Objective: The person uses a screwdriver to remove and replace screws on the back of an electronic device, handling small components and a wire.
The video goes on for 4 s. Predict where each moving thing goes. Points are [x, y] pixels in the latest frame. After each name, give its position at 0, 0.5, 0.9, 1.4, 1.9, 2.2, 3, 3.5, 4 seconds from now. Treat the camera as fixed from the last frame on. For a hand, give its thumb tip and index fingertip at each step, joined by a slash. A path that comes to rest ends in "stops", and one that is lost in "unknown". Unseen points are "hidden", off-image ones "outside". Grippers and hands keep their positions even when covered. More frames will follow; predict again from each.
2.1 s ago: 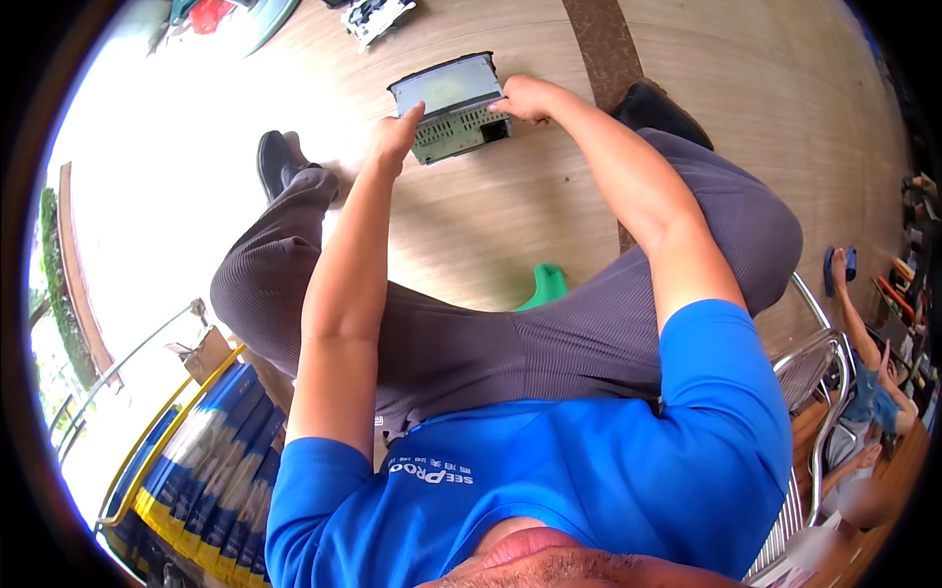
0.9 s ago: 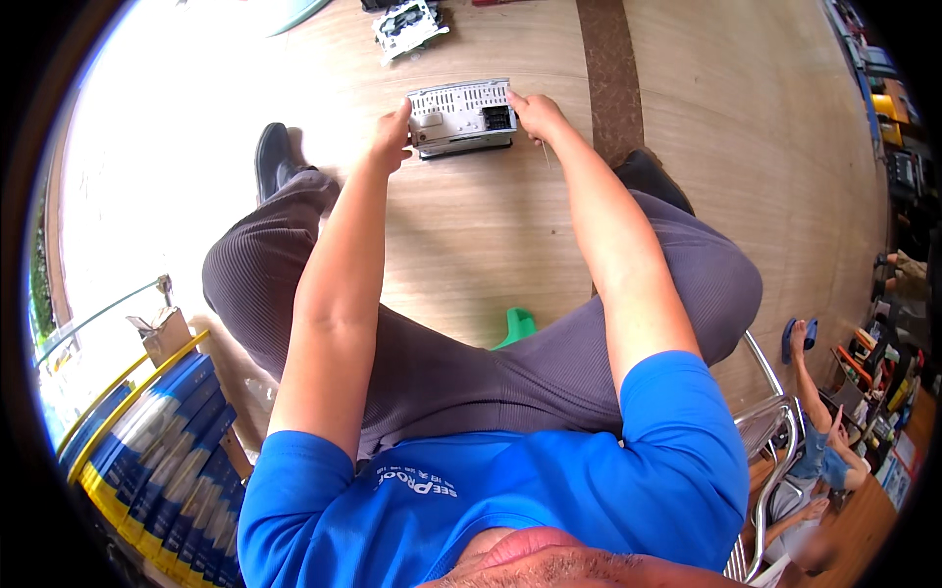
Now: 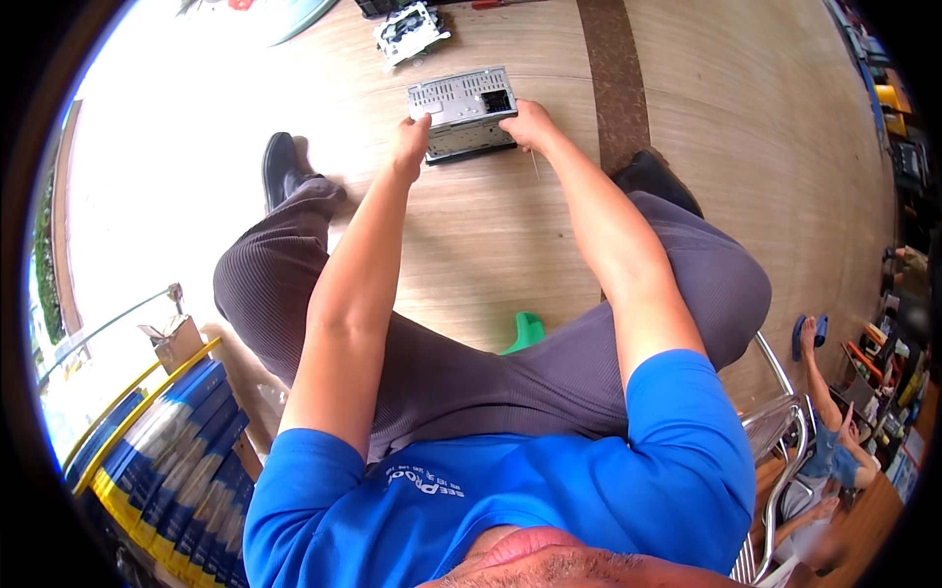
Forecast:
silver car stereo unit: [464, 113] [463, 138] stops
small green-handled screwdriver: [533, 153] [564, 175] [584, 190] [562, 169] hidden hidden hidden hidden hidden
left hand: [432, 112]/[429, 118] [439, 141]/[426, 148] [430, 83]/[414, 45] [412, 138]/[414, 100] [409, 129]/[411, 94] [459, 57]/[472, 72] [433, 47]/[455, 54] [471, 70]/[487, 85] [480, 71]/[506, 87]
right hand: [502, 121]/[505, 121] [508, 148]/[508, 137] [567, 162]/[569, 165] [545, 132]/[546, 136] [544, 96]/[546, 97] [481, 69]/[486, 65] [458, 58]/[462, 45] [489, 76]/[489, 65] [498, 76]/[498, 64]

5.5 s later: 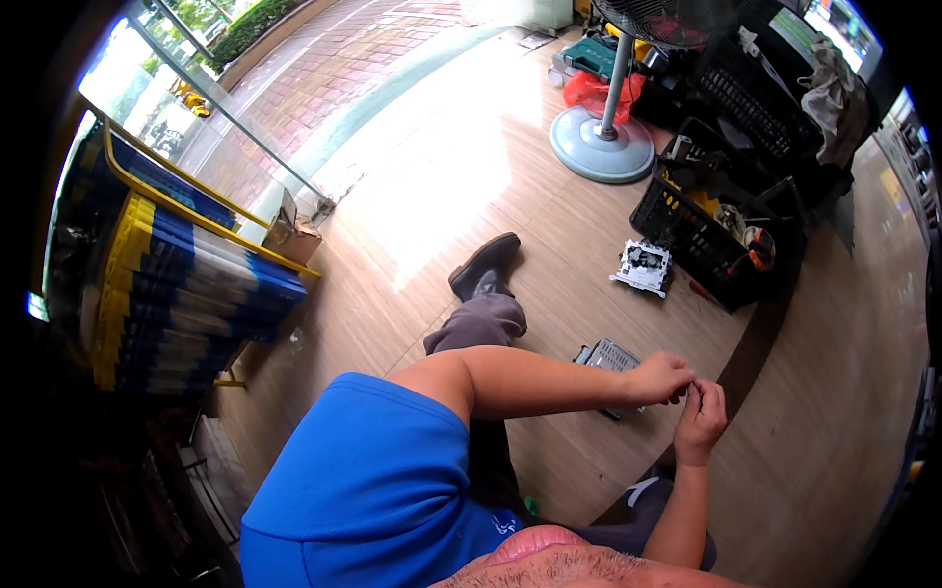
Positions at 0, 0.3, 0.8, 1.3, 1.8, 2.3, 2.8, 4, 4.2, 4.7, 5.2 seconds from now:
left hand: [693, 372]/[688, 387] [692, 371]/[685, 387] [688, 371]/[680, 376] [649, 342]/[650, 320] [658, 352]/[667, 331] [648, 350]/[660, 326] [648, 353]/[646, 335] stops
right hand: [695, 387]/[697, 381] [696, 387]/[697, 383] [693, 382]/[695, 380] [672, 371]/[674, 372] [661, 363]/[664, 362] [655, 368]/[659, 365] stops

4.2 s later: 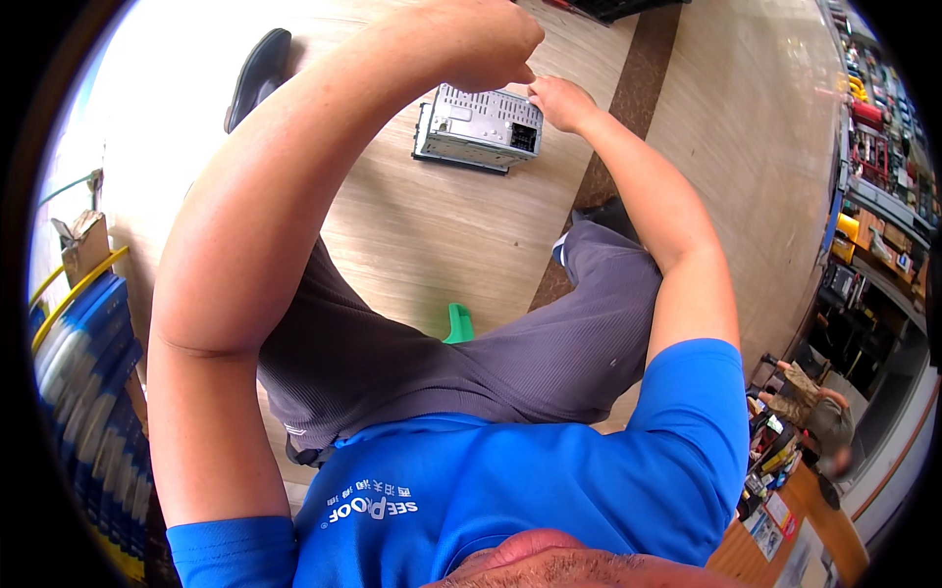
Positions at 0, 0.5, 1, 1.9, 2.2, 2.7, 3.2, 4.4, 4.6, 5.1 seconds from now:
right hand: [529, 100]/[533, 96] [532, 98]/[537, 94] [533, 101]/[535, 96] [531, 99]/[537, 95] [530, 101]/[537, 97] [532, 100]/[535, 97] [530, 100]/[534, 98] [533, 96]/[539, 98] [532, 95]/[537, 98] [559, 78]/[551, 74]

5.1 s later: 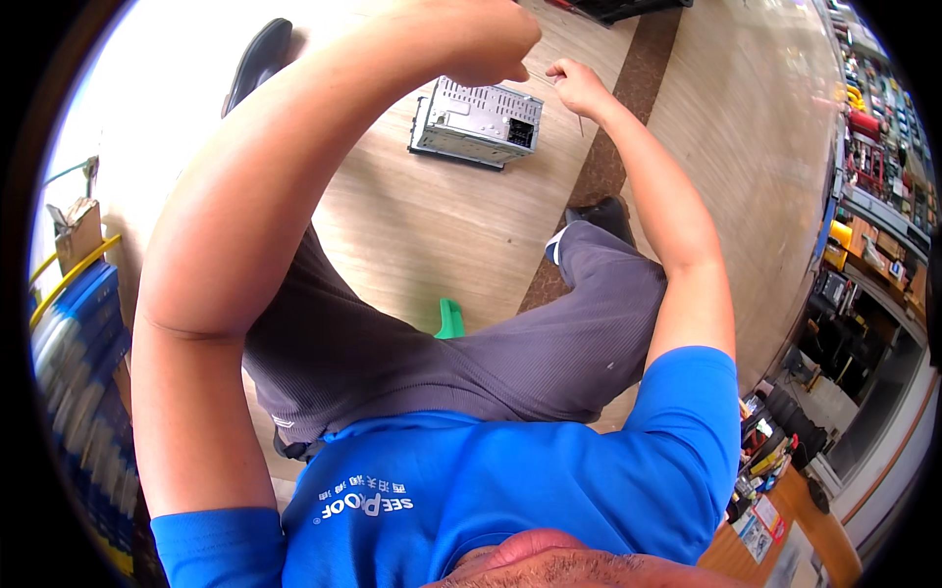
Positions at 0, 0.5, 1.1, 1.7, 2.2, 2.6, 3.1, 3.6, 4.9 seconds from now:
small green-handled screwdriver: [578, 116] [556, 80] [554, 77] [552, 78] [544, 86] stops
left hand: [512, 77]/[494, 57] [498, 76]/[511, 44] [501, 75]/[510, 42] [500, 77]/[509, 43] [501, 80]/[510, 46] [500, 81]/[508, 48] [504, 81]/[497, 56] [506, 87]/[495, 61] [500, 84]/[506, 49]

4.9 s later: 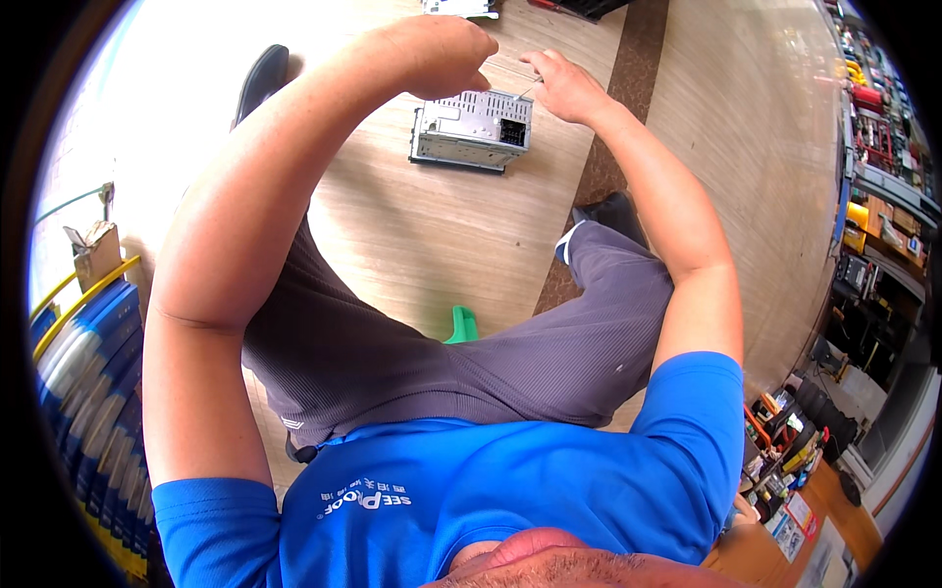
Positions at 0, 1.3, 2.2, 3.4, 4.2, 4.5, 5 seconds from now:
left hand: [478, 84]/[482, 51] [477, 85]/[477, 55] [475, 87]/[466, 65] stops

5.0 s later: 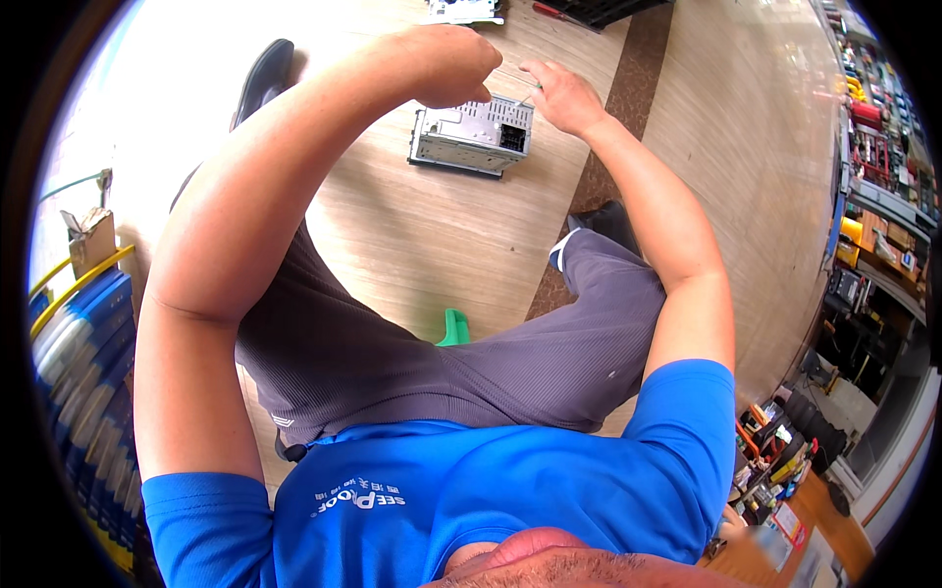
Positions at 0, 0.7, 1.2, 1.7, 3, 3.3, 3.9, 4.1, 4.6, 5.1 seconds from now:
silver car stereo unit: [471, 135] [471, 135] [471, 135] [471, 135] [472, 141] [470, 124] [469, 125] [473, 129] [482, 126] [513, 130]
small green-handled screwdriver: [536, 90] [537, 89] [539, 91] [560, 111] [519, 118] [511, 119] [494, 161] [494, 172] hidden hidden
left hand: [480, 95]/[478, 68] [478, 97]/[479, 68] [478, 95]/[482, 64] [468, 96]/[476, 65] [462, 106]/[440, 117] [466, 73]/[439, 83] [441, 112]/[416, 122] [449, 127]/[430, 139] [468, 145]/[441, 118] [571, 189]/[561, 171]
right hand: [535, 91]/[525, 66] [537, 90]/[528, 70] [536, 89]/[536, 79] [572, 115]/[568, 114] [499, 135]/[514, 139] [495, 132]/[515, 124] [486, 167]/[511, 134] [489, 183]/[517, 141] [502, 182]/[518, 143] [532, 200]/[530, 185]

